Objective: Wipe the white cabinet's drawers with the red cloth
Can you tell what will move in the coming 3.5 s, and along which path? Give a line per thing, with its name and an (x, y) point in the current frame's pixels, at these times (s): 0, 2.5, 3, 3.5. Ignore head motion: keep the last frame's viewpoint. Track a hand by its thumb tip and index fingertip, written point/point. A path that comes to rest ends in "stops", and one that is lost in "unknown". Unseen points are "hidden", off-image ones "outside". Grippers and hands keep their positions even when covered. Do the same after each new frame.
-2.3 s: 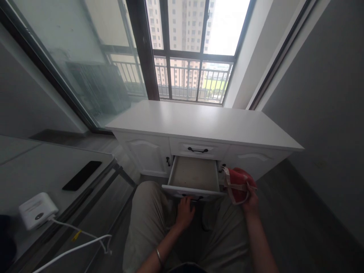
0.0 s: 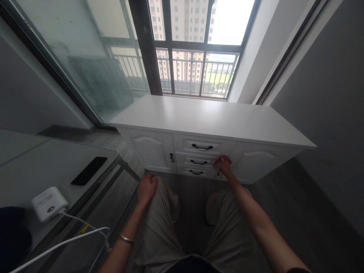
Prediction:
red cloth: (222, 162) (192, 170) hidden hidden
right hand: (218, 157)/(219, 159) (191, 165)/(193, 167) unknown

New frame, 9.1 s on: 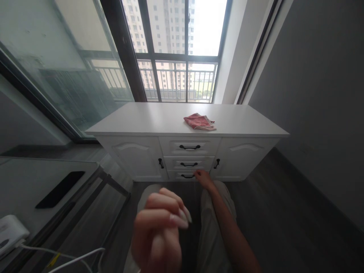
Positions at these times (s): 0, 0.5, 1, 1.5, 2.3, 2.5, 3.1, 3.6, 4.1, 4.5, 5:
right hand: (192, 171)/(197, 178) (213, 161)/(216, 169) (207, 168)/(213, 169) (211, 169)/(211, 168) unknown

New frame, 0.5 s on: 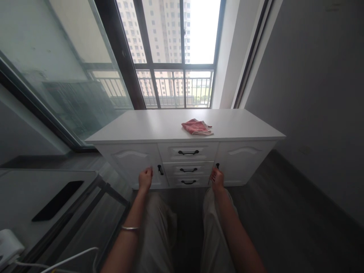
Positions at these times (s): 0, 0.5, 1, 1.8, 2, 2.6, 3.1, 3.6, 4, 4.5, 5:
left hand: (154, 163)/(153, 174) (164, 172)/(161, 179) (164, 175)/(161, 182) (168, 182)/(162, 185) (168, 180)/(162, 184) (168, 179)/(161, 184) (168, 179)/(161, 184) (168, 178)/(164, 184) stops
right hand: (212, 165)/(215, 173) (207, 172)/(213, 174) (211, 174)/(211, 172) unknown

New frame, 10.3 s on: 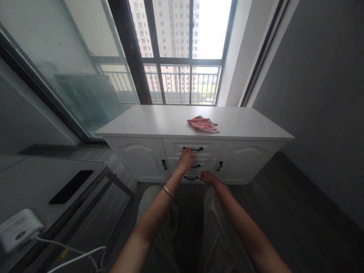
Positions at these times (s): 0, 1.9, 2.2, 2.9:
white drawer with black handle: (193, 149) (194, 175) (194, 178) (193, 180)
left hand: (192, 156)/(193, 150) (193, 192)/(197, 181) (192, 196)/(196, 185) (190, 198)/(196, 190)

